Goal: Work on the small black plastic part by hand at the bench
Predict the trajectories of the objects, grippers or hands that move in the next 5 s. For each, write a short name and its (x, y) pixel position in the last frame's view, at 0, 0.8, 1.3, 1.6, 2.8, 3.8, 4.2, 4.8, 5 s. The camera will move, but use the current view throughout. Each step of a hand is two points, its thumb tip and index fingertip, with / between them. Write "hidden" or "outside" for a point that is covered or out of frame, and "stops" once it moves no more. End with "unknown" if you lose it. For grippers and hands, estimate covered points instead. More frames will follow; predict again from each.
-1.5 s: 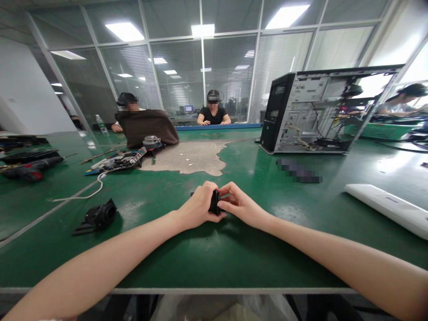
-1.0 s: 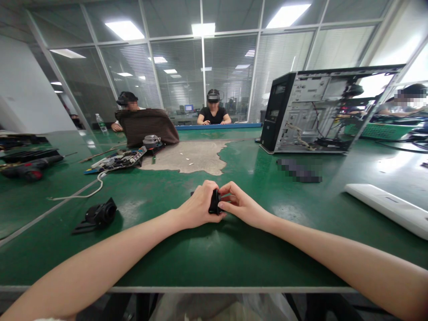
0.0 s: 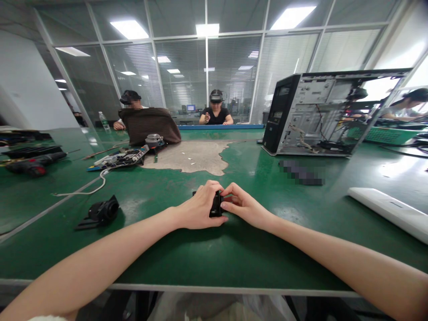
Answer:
left hand: (224, 220)/(226, 193) (224, 220)/(225, 191) (223, 220)/(226, 192) (224, 220)/(225, 192) (224, 220)/(226, 192) (210, 214)/(226, 193) (212, 219)/(223, 190) (211, 215)/(223, 192) (212, 213)/(224, 192)

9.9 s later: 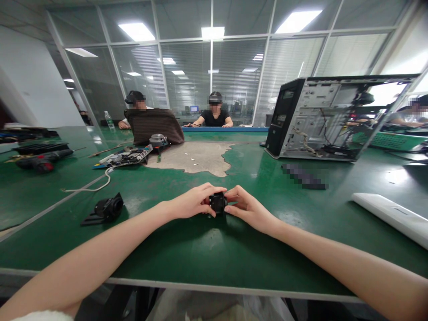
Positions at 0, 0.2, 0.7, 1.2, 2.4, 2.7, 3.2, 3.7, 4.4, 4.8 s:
left hand: (216, 214)/(227, 191) (216, 214)/(227, 191) (216, 216)/(227, 190) (216, 217)/(226, 190) (216, 214)/(208, 204) (216, 212)/(207, 202) (216, 211)/(208, 202) (216, 211)/(207, 202) (216, 211)/(209, 201) (216, 211)/(211, 201)

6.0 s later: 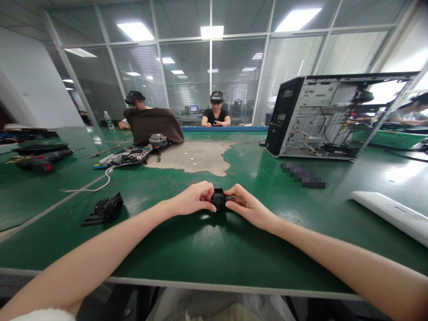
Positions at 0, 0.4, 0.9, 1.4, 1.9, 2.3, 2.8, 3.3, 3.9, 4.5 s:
left hand: (216, 211)/(208, 200) (216, 211)/(209, 200) (216, 210)/(209, 200) (216, 211)/(209, 201) (216, 210)/(208, 201) (216, 210)/(209, 200) (216, 210)/(209, 200) (216, 210)/(219, 184) (217, 213)/(220, 190) (217, 213)/(220, 191)

